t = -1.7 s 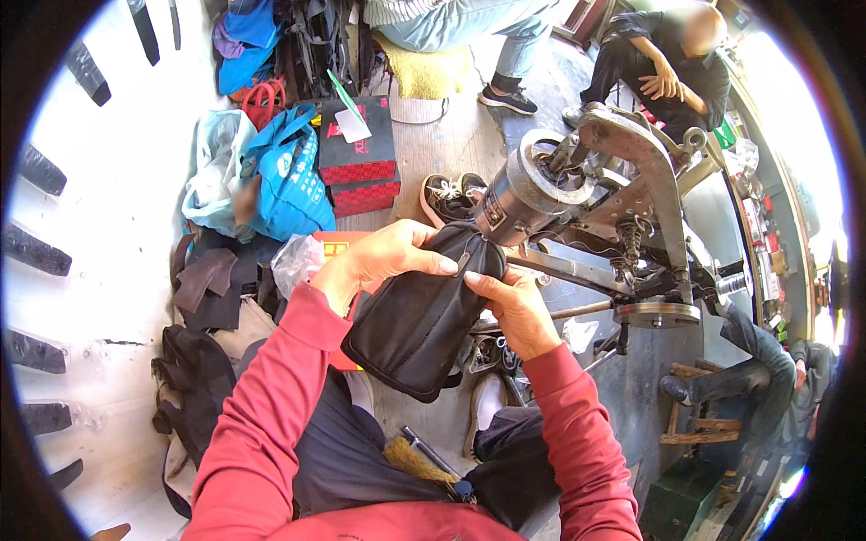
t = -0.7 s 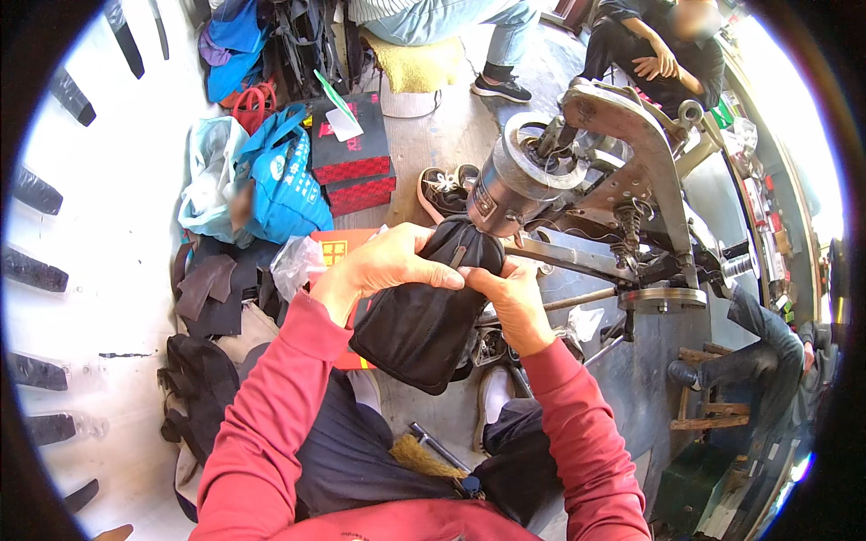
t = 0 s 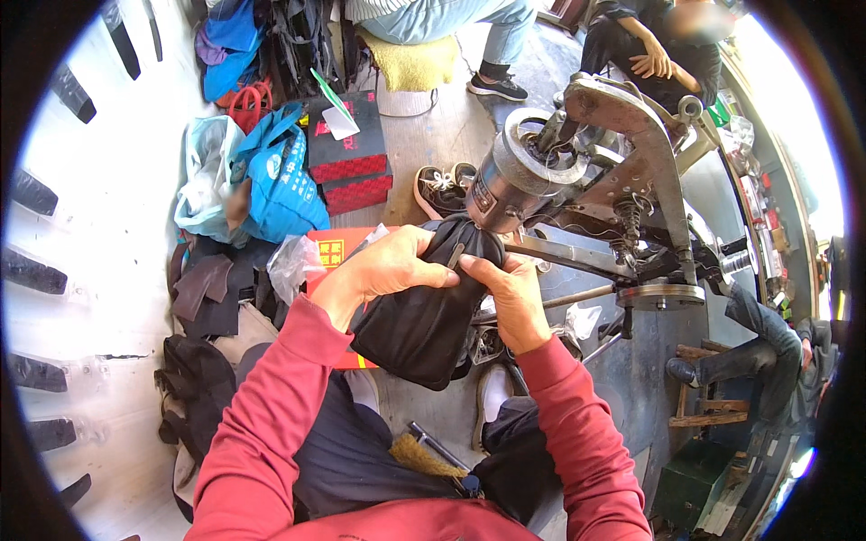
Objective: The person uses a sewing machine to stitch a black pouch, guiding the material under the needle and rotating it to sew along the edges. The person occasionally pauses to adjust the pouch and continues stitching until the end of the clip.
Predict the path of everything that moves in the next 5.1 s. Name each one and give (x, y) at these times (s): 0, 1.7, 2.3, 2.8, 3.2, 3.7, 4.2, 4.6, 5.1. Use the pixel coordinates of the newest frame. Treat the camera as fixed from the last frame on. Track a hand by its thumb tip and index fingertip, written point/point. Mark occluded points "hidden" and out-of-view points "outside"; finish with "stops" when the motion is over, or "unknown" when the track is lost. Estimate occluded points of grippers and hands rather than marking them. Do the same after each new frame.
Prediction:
left hand: (454, 285)/(462, 267) (453, 279)/(465, 261) (448, 275)/(462, 262) (443, 268)/(458, 261) stops
right hand: (467, 260)/(459, 254) (510, 233)/(513, 236) (578, 285)/(581, 280) (614, 310)/(615, 318) (616, 313)/(616, 320) (655, 312)/(663, 300) (678, 298)/(674, 298) (628, 310)/(628, 315) (677, 306)/(675, 309)

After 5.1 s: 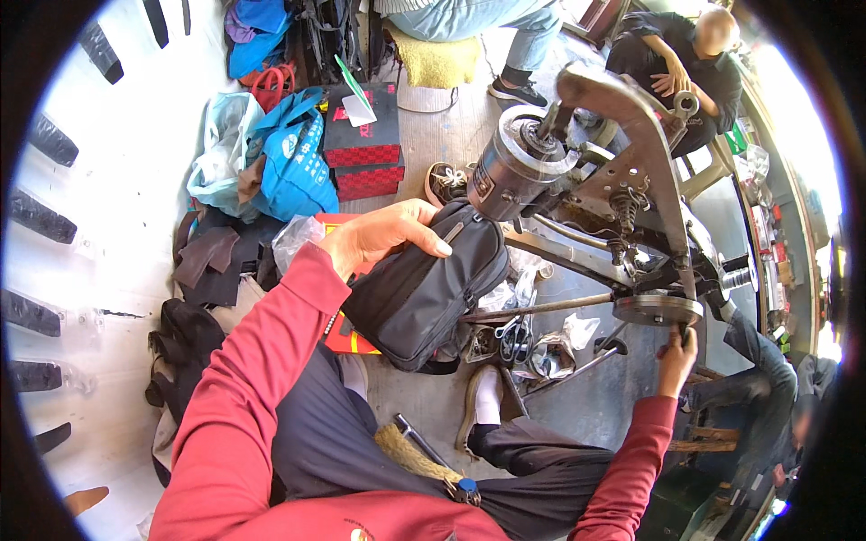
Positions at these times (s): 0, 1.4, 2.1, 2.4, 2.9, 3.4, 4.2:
left hand: (444, 253)/(460, 248) (449, 249)/(465, 246) (449, 248)/(464, 243) (449, 246)/(464, 243) (449, 246)/(467, 238) (452, 243)/(468, 237) (458, 245)/(479, 214)
right hand: (675, 324)/(673, 327) (672, 323)/(669, 327) (677, 324)/(674, 330) (612, 323)/(612, 329) (674, 324)/(672, 327) (646, 315)/(641, 320) (606, 319)/(606, 330)

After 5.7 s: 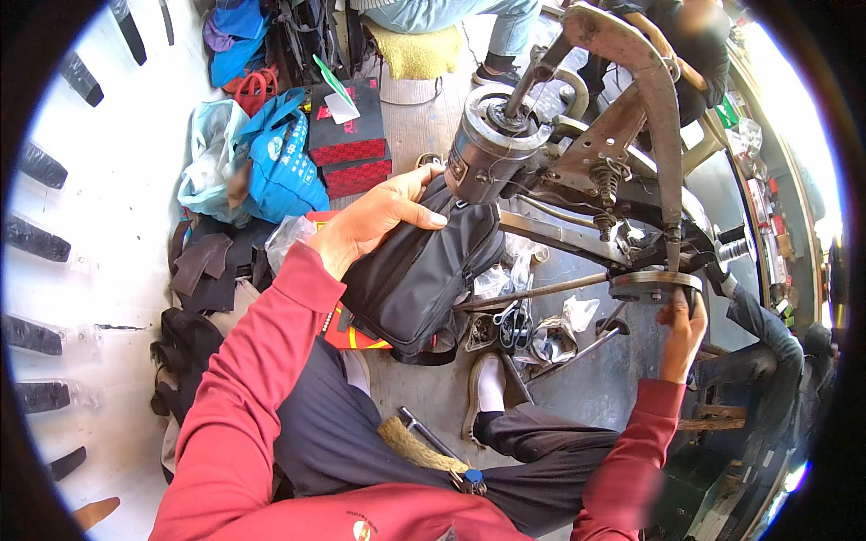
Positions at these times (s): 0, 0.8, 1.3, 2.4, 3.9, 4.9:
black zippered pouch: (424, 268) (426, 269) (428, 268) (434, 268) (456, 265) (495, 198)
left hand: (444, 222)/(463, 176) (447, 219)/(461, 182) (447, 223)/(464, 178) (461, 225)/(485, 182) (489, 228)/(493, 194) (465, 241)/(470, 206)
right hand: (676, 291)/(670, 295) (685, 296)/(680, 305) (609, 296)/(607, 297) (559, 318)/(556, 312) (359, 391)/(355, 380) (290, 211)/(277, 183)

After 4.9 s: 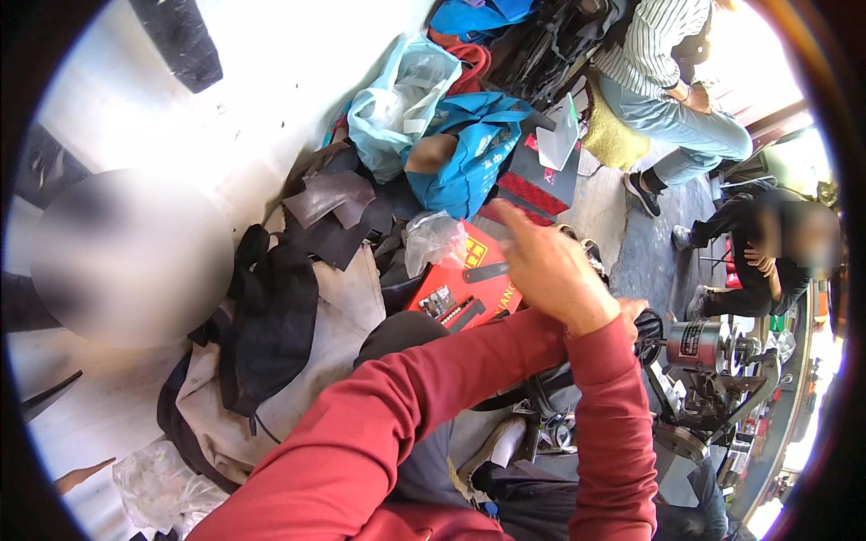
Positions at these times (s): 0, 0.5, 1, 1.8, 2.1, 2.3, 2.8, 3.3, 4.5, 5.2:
black zippered pouch: (647, 335) (647, 335) (565, 366) (575, 361) (575, 346) (572, 343) (580, 353) (581, 355) (575, 375) (576, 370)
left hand: (611, 353)/(622, 325) (606, 354)/(618, 326) (627, 343)/(638, 313) (616, 336)/(635, 301) (607, 328)/(613, 300) (601, 325)/(608, 305) (611, 332)/(611, 324) (617, 336)/(616, 332) (602, 333)/(607, 323) (605, 328)/(614, 317)
right hand: (515, 245)/(509, 203) (572, 308)/(558, 280) (595, 346)/(598, 296) (618, 413)/(625, 393) (605, 442)/(612, 430) (596, 443)/(600, 434) (594, 442)/(597, 432) (621, 416)/(639, 403) (633, 351)/(633, 356) (637, 357)/(651, 345)

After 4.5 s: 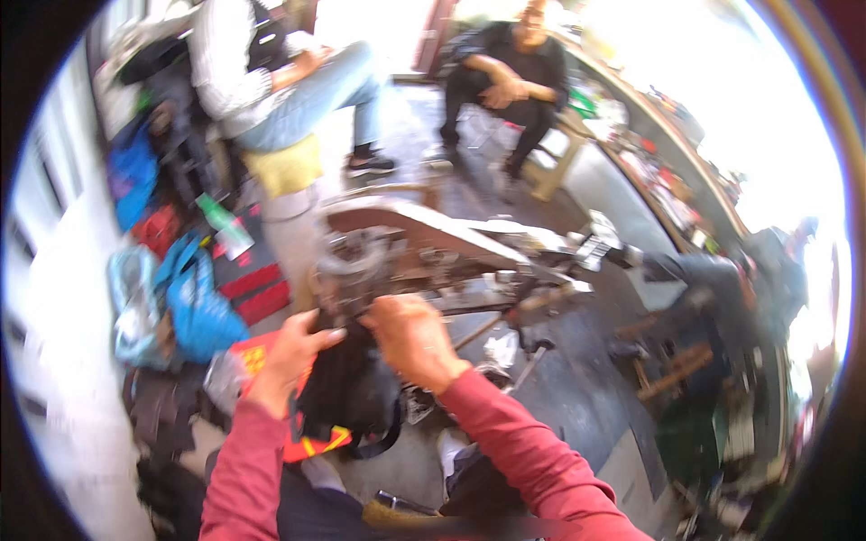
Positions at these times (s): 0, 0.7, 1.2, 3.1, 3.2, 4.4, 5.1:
black zippered pouch: (349, 384) (353, 377) (350, 367) stops
right hand: (369, 321)/(378, 323) (368, 325)/(377, 300) (466, 330)/(473, 320) (582, 291)/(579, 286) (582, 291)/(580, 288) (527, 314)/(529, 311) (511, 328)/(515, 334)

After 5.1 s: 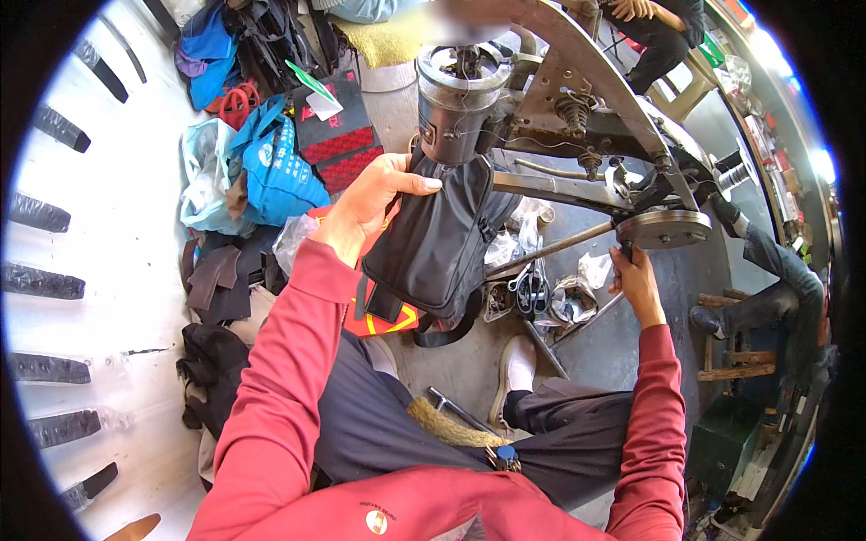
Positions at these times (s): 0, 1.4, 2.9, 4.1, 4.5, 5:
left hand: (433, 185)/(445, 174) (439, 180)/(450, 157) (439, 177)/(447, 152) (441, 179)/(447, 143) (436, 168)/(448, 146) (438, 166)/(446, 140)
right hand: (616, 245)/(617, 253) (695, 234)/(694, 237) (619, 249)/(620, 252) (685, 230)/(684, 232) (665, 249)/(668, 247) (580, 251)/(571, 255)

